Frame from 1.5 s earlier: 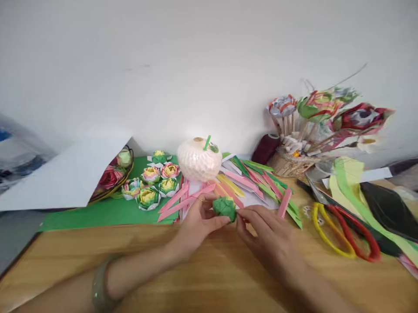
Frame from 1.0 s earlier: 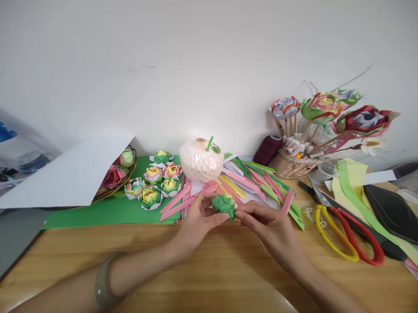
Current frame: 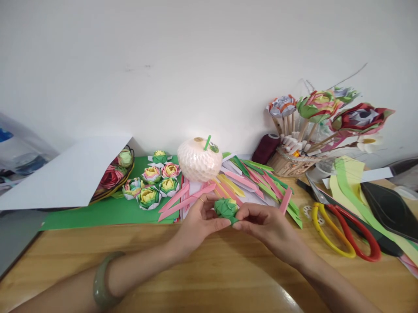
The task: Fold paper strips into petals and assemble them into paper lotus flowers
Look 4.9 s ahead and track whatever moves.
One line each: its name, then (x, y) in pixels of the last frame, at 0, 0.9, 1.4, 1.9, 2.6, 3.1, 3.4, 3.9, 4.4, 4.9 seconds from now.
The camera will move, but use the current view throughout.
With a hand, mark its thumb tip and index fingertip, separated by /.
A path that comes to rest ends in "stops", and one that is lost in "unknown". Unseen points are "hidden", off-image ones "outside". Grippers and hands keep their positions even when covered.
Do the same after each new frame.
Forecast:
left hand: (232, 220)/(220, 201) (231, 218)/(222, 202) (230, 223)/(222, 202) (233, 228)/(224, 206) (238, 236)/(226, 207) (237, 232)/(224, 207) (235, 230)/(222, 205) (235, 226)/(221, 204) (237, 232)/(223, 207) (236, 230)/(221, 205)
right hand: (230, 221)/(238, 228) (236, 218)/(234, 224) (234, 221)/(231, 226) (231, 225)/(237, 233) (230, 233)/(243, 235) (230, 229)/(242, 231) (233, 223)/(237, 230) (237, 217)/(236, 233) (230, 226)/(239, 233) (234, 222)/(236, 231)

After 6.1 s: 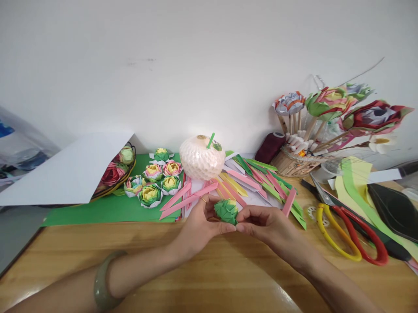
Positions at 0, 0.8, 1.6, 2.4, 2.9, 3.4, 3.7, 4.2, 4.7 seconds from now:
green paper lotus with yellow center: (226, 211) (226, 211) (229, 210) (229, 210) (232, 206) (233, 210) (231, 207) (226, 202) (228, 204)
left hand: (239, 227)/(223, 205) (239, 226)/(224, 204) (235, 223)/(225, 204) (236, 226)/(225, 204) (224, 208)/(228, 197) (225, 208)/(229, 198) (232, 216)/(233, 196) (231, 213)/(224, 191) (232, 218)/(226, 189)
right hand: (232, 225)/(239, 230) (238, 218)/(242, 232) (242, 217)/(239, 211) (244, 226)/(234, 219) (248, 220)/(243, 210) (241, 223)/(238, 212) (242, 219)/(239, 208) (239, 216)/(237, 211) (238, 216)/(236, 224)

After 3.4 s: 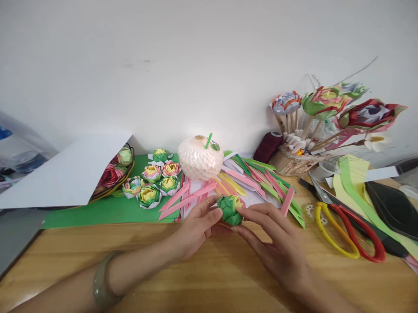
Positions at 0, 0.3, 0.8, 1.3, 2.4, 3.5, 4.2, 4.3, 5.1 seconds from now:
green paper lotus with yellow center: (231, 210) (229, 206) (224, 202) (226, 204) (225, 205) stops
left hand: (223, 208)/(227, 198) (229, 216)/(231, 196) (229, 213)/(222, 191) (230, 217)/(224, 189) (232, 218)/(222, 196) (234, 222)/(222, 199) stops
right hand: (239, 222)/(235, 211) (240, 218)/(237, 207) (237, 215)/(235, 211) (236, 215)/(234, 223) (241, 212)/(240, 227) (241, 214)/(235, 222) (237, 218)/(237, 228) (235, 219)/(239, 230) (240, 216)/(235, 225)

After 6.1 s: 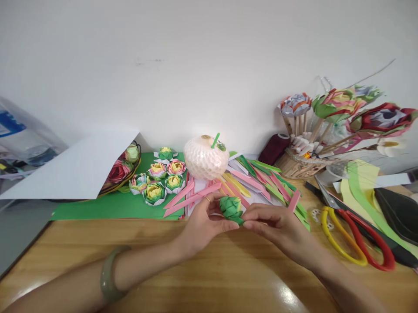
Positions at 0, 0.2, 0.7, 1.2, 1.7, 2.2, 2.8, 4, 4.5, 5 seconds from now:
left hand: (240, 224)/(228, 199) (242, 228)/(229, 202) (242, 228)/(229, 203) (239, 221)/(227, 198) (241, 224)/(229, 200) (231, 209)/(227, 194) (238, 223)/(235, 199) (227, 211)/(242, 207) (232, 219)/(242, 207) (234, 219)/(240, 206)
right hand: (242, 221)/(242, 231) (240, 224)/(244, 232) (240, 225)/(246, 233) (238, 226)/(247, 233) (236, 225)/(245, 235) (243, 214)/(241, 215) (245, 220)/(242, 224) (263, 220)/(257, 214) (250, 230)/(247, 222) (255, 227)/(250, 223)

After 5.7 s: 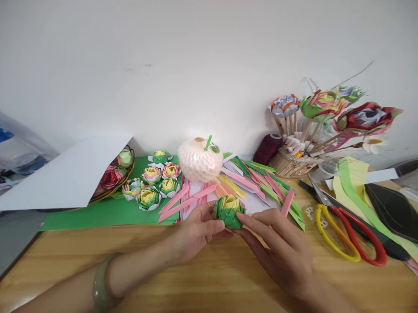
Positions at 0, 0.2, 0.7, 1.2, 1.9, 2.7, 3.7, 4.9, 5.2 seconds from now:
left hand: (228, 224)/(232, 206) (228, 224)/(233, 206) (230, 227)/(222, 195) (230, 231)/(226, 193) (229, 233)/(226, 197) (230, 232)/(224, 202) (228, 226)/(222, 198) (233, 232)/(225, 202) (235, 235)/(225, 204)
right hand: (244, 226)/(237, 218) (246, 228)/(239, 225) (245, 222)/(240, 221) (246, 226)/(240, 230) (243, 227)/(238, 235) (245, 228)/(238, 231) (235, 227)/(233, 232) (235, 232)/(238, 241) (231, 231)/(239, 241)

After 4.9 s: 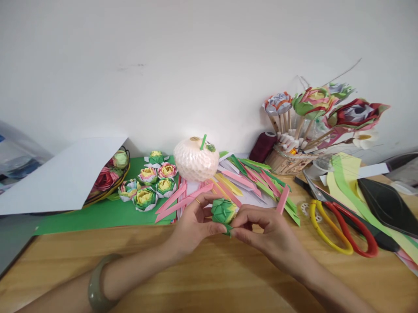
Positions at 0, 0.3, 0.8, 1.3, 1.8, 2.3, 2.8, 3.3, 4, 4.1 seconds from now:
green paper lotus with yellow center: (225, 212) (225, 213) (224, 213) (221, 208) (225, 212) (219, 205) (219, 205) (218, 204) (227, 209) (226, 208)
left hand: (229, 230)/(220, 200) (230, 232)/(221, 202) (231, 231)/(221, 202) (227, 223)/(218, 197) (231, 230)/(221, 202) (220, 210)/(213, 192) (221, 210)/(213, 192) (221, 210)/(217, 187) (223, 218)/(222, 195) (222, 218)/(220, 193)
right hand: (230, 229)/(234, 237) (227, 228)/(234, 238) (230, 228)/(235, 238) (232, 223)/(228, 232) (230, 227)/(233, 236) (242, 216)/(232, 211) (243, 219)/(230, 207) (248, 215)/(232, 205) stops

